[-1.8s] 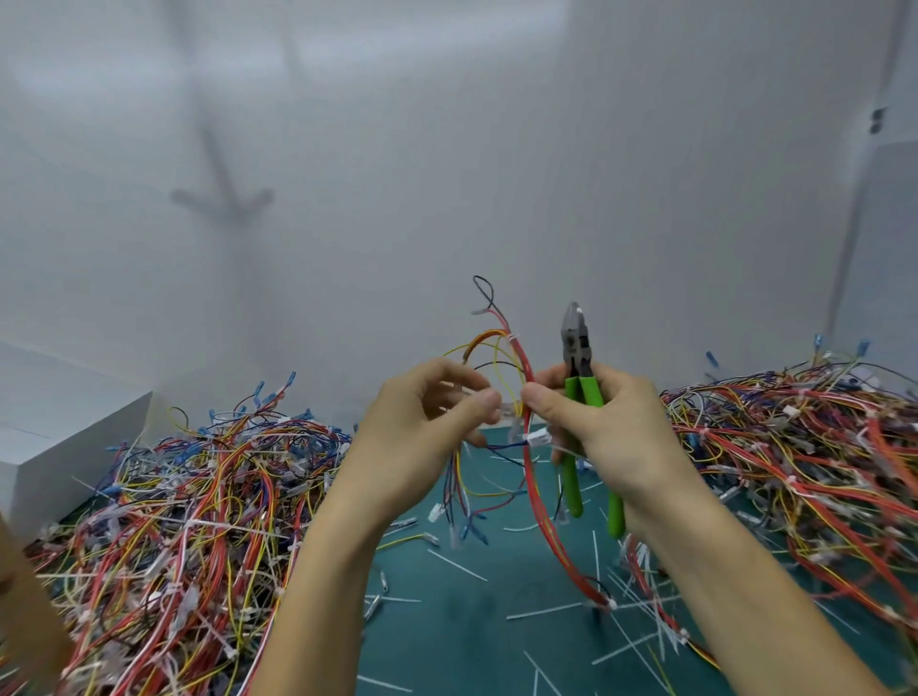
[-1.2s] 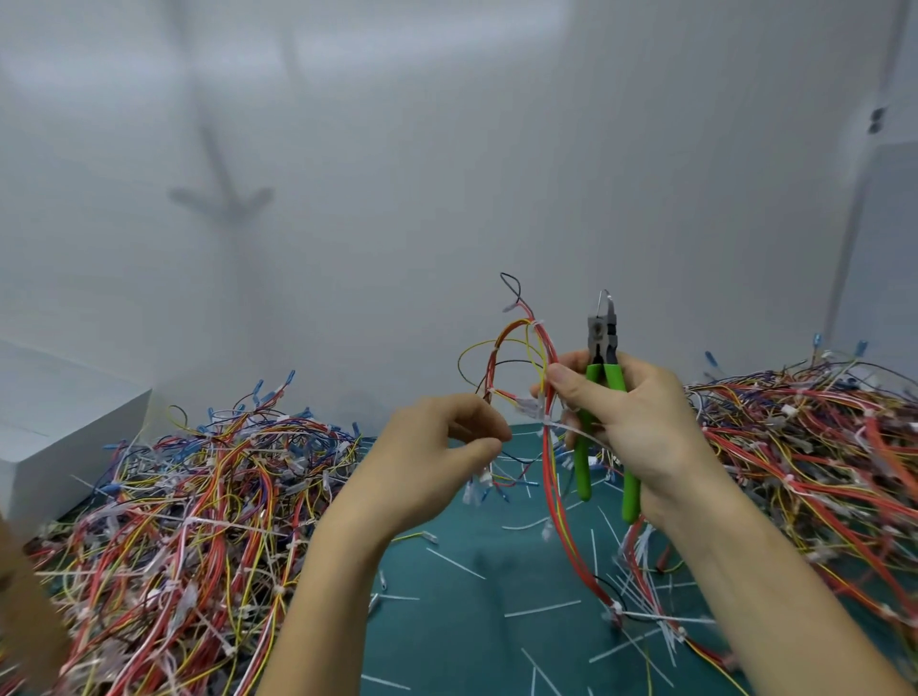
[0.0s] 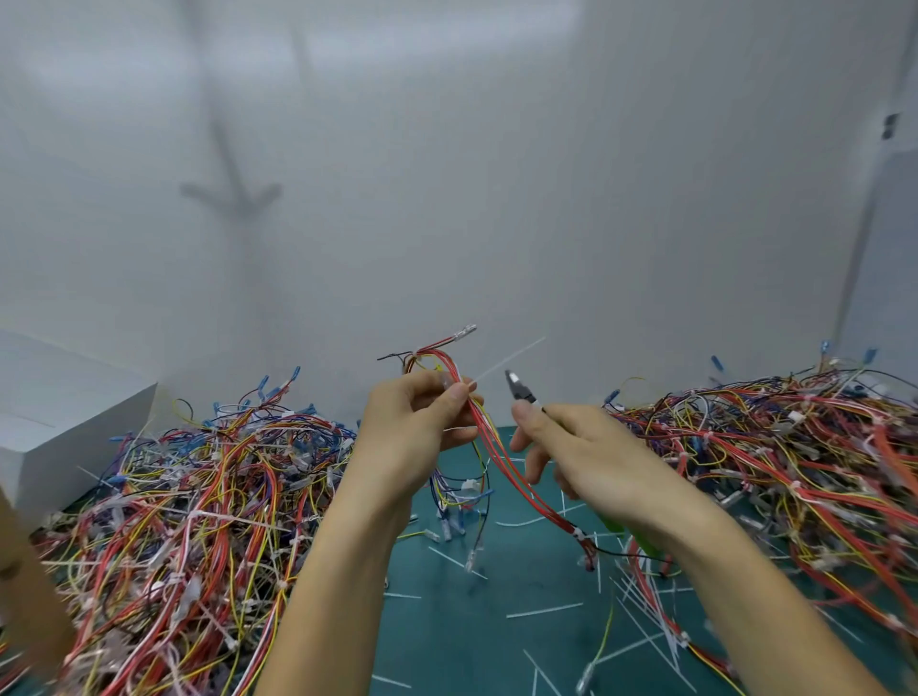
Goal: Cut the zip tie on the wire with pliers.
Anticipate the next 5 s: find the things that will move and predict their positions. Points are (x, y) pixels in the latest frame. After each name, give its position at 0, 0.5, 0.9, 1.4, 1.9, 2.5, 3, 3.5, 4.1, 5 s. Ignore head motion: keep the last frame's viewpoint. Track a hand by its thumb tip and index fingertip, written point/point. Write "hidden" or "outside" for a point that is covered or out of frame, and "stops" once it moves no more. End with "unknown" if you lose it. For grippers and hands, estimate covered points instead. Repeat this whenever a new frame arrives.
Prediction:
green-handled cutting pliers: (552, 428) (537, 430) (538, 430) (537, 431) (537, 434) (537, 437) (536, 437) (568, 409) (556, 416) (613, 379)
red and multicolored wire harness: (485, 431) (487, 432) (489, 432) (493, 431) (493, 431) (491, 431) (490, 431) (482, 435) (508, 444) (556, 440)
left hand: (461, 385)/(475, 389) (467, 386)/(476, 396) (472, 388)/(481, 397) (476, 390)/(484, 395) (478, 392)/(484, 396) (478, 394)/(488, 400) (478, 396)/(490, 399) (470, 392)/(485, 391) (497, 391)/(504, 391) (564, 483)/(566, 473)
right hand: (515, 395)/(514, 450) (497, 414)/(536, 457) (493, 412)/(525, 464) (493, 406)/(518, 471) (493, 409)/(519, 478) (496, 408)/(530, 485) (495, 407)/(530, 487) (521, 371)/(520, 430) (494, 423)/(514, 438) (561, 361)/(567, 380)

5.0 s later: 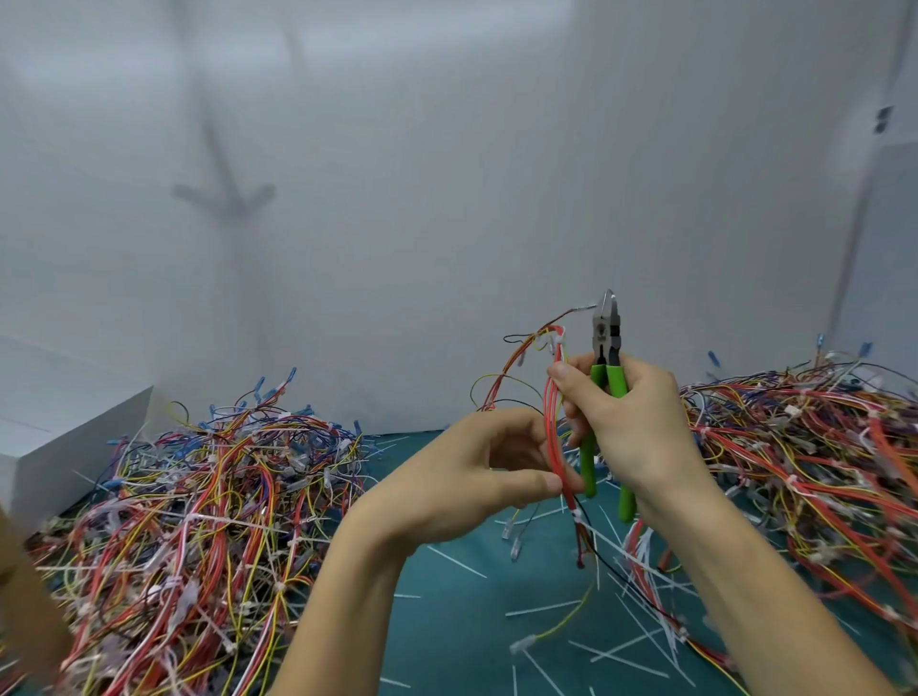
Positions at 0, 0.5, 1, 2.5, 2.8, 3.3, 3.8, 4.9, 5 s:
green-handled cutting pliers: (608, 376) (596, 388) (543, 431) (537, 433) (543, 423) (577, 402) (543, 418) (594, 378) (602, 370)
red and multicolored wire harness: (552, 438) (513, 413) (483, 407) (485, 408) (484, 409) (516, 428) (493, 427) (503, 422) (515, 421)
left hand: (561, 481)/(562, 470) (488, 407)/(497, 406) (466, 386)/(466, 369) (470, 384)/(463, 365) (466, 382)/(457, 362) (506, 463)/(518, 433) (437, 377)/(482, 410) (530, 434)/(547, 417) (539, 445)/(554, 441)
right hand: (557, 358)/(562, 377) (548, 372)/(542, 385) (501, 408)/(538, 457) (495, 410)/(538, 459) (503, 395)/(540, 454) (537, 360)/(524, 407) (494, 434)/(496, 443) (556, 341)/(534, 375) (547, 347)/(538, 366)

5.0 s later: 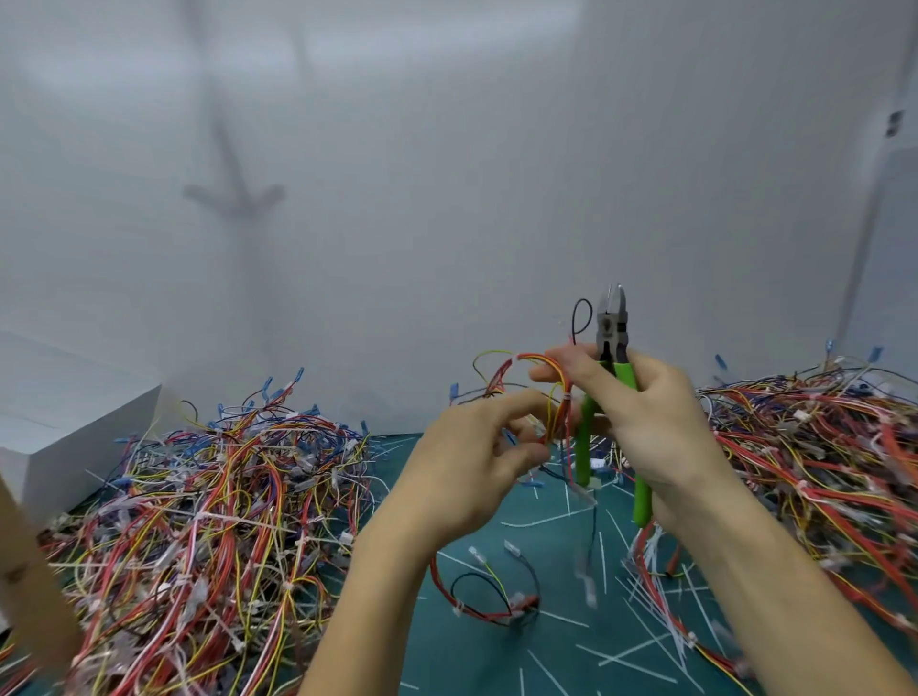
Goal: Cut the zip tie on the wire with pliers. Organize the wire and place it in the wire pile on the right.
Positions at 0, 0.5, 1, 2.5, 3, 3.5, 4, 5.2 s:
green-handled cutting pliers: (612, 373) (573, 399) (574, 447) (589, 543) stops
red and multicolored wire harness: (525, 423) (526, 473) (459, 441) (531, 420) (546, 402) (533, 397) stops
left hand: (549, 447)/(565, 443) (444, 347)/(484, 373) (443, 379)/(448, 379) (512, 360)/(501, 370) (441, 343)/(436, 328) (460, 333)/(388, 288) (425, 304)/(412, 310) (424, 326)/(438, 342)
right hand: (558, 349)/(548, 369) (514, 427)/(514, 399) (543, 431)/(556, 459) (517, 338)/(513, 320) (531, 333)/(526, 315) (515, 347)/(513, 329) (517, 346)/(522, 336) (527, 333)/(531, 320)

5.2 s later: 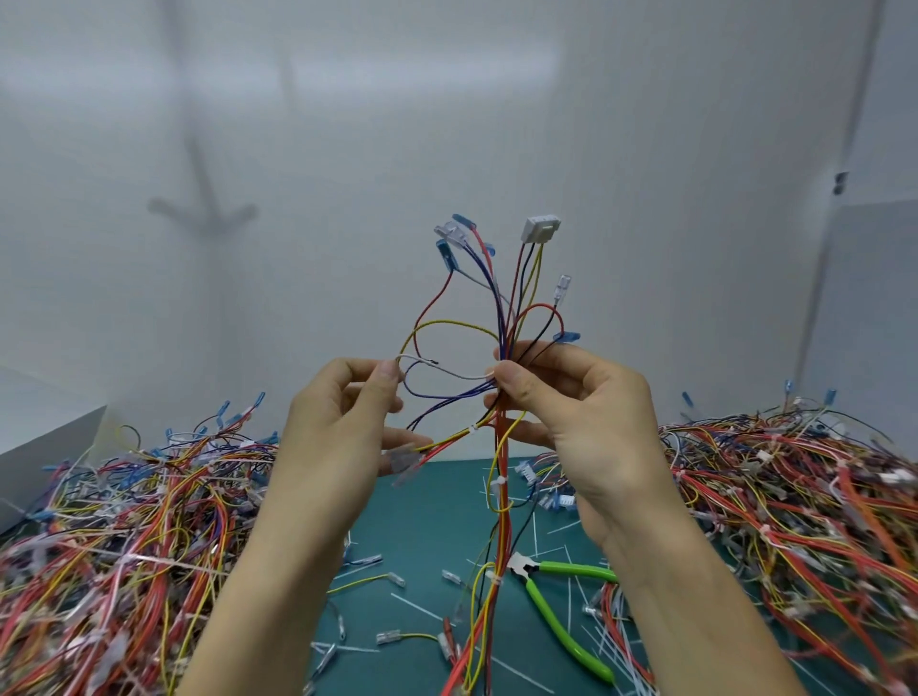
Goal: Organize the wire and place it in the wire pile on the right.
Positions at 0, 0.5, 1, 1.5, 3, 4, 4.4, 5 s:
red and multicolored wire harness: (502, 431) (518, 421) (486, 427) (494, 427) (518, 419) (551, 417) (552, 419) (549, 407)
left hand: (388, 357)/(402, 374) (446, 407)/(452, 407) (425, 376)/(427, 369) (438, 382)/(422, 382) (357, 416)/(379, 395) (400, 531)/(418, 535) (425, 557)/(444, 545) (438, 564)/(446, 570)
right hand: (494, 368)/(498, 355) (525, 356)/(529, 344) (511, 345)/(486, 367) (500, 374)/(522, 309) (578, 351)/(603, 315) (588, 331)/(607, 282) (588, 328)/(598, 279) (567, 330)/(574, 276)

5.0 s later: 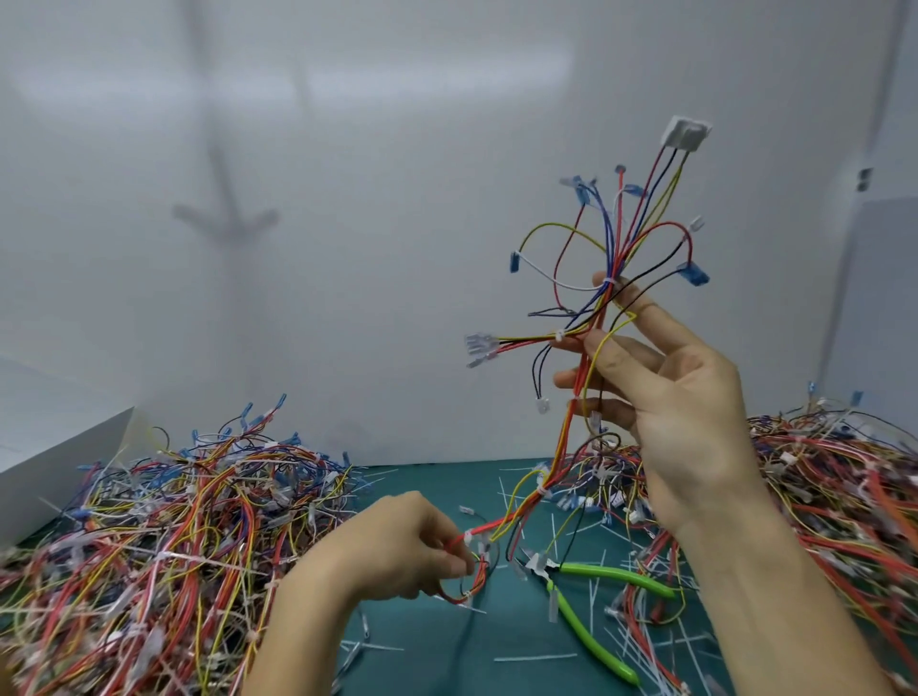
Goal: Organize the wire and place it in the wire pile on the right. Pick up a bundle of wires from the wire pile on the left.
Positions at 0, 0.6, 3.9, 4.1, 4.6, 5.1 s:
red and multicolored wire harness: (572, 409) (542, 391) hidden hidden hidden hidden
red and multicolored wire harness with long zip ties: hidden hidden hidden hidden (273, 497) (264, 387)
left hand: (461, 565)/(470, 570) (381, 393)/(398, 385) (407, 446)/(397, 447) (291, 457)/(264, 430) (285, 437)/(284, 461) (319, 227)/(336, 213)
right hand: (591, 333)/(598, 279) (611, 356)/(614, 347) (482, 418)/(465, 405) (482, 420)/(463, 406) (482, 422)/(465, 409) (469, 424)/(455, 413)

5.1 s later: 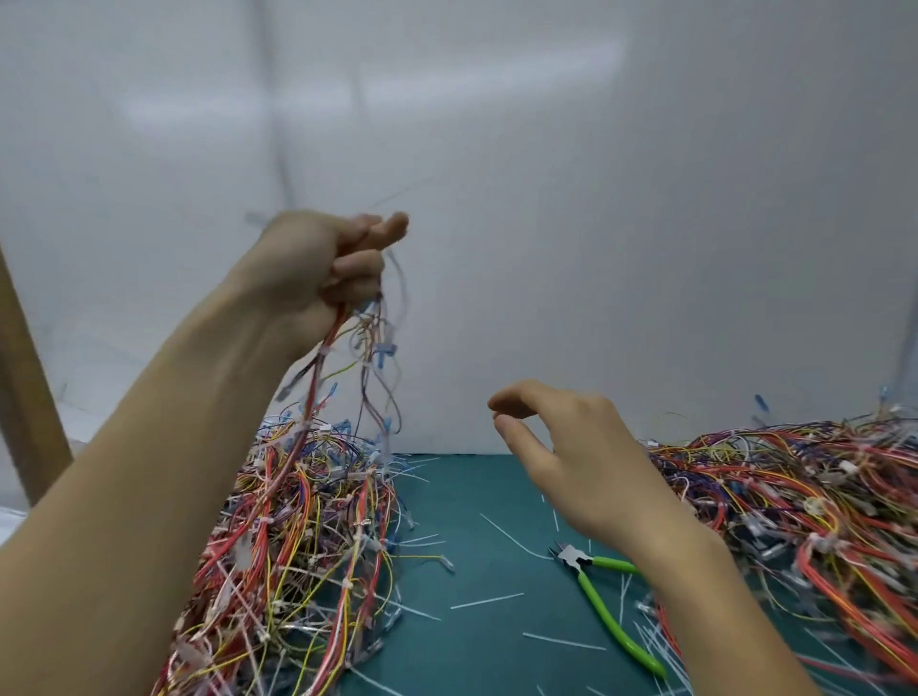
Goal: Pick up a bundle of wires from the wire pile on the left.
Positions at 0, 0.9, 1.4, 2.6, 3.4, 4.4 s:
red and multicolored wire harness with long zip ties: (318, 373) (420, 283) (479, 434) (591, 462) (669, 471) (660, 479)
left hand: (367, 232)/(382, 219) (451, 59)/(482, 17) (540, 344)/(587, 309) (582, 437)/(645, 429) (408, 440)/(402, 455) (360, 411)/(365, 387)
right hand: (500, 413)/(488, 403) (484, 382)/(470, 364) (650, 332)/(578, 356) (641, 329)/(562, 355) (659, 378)/(641, 341) (681, 337)/(665, 325)

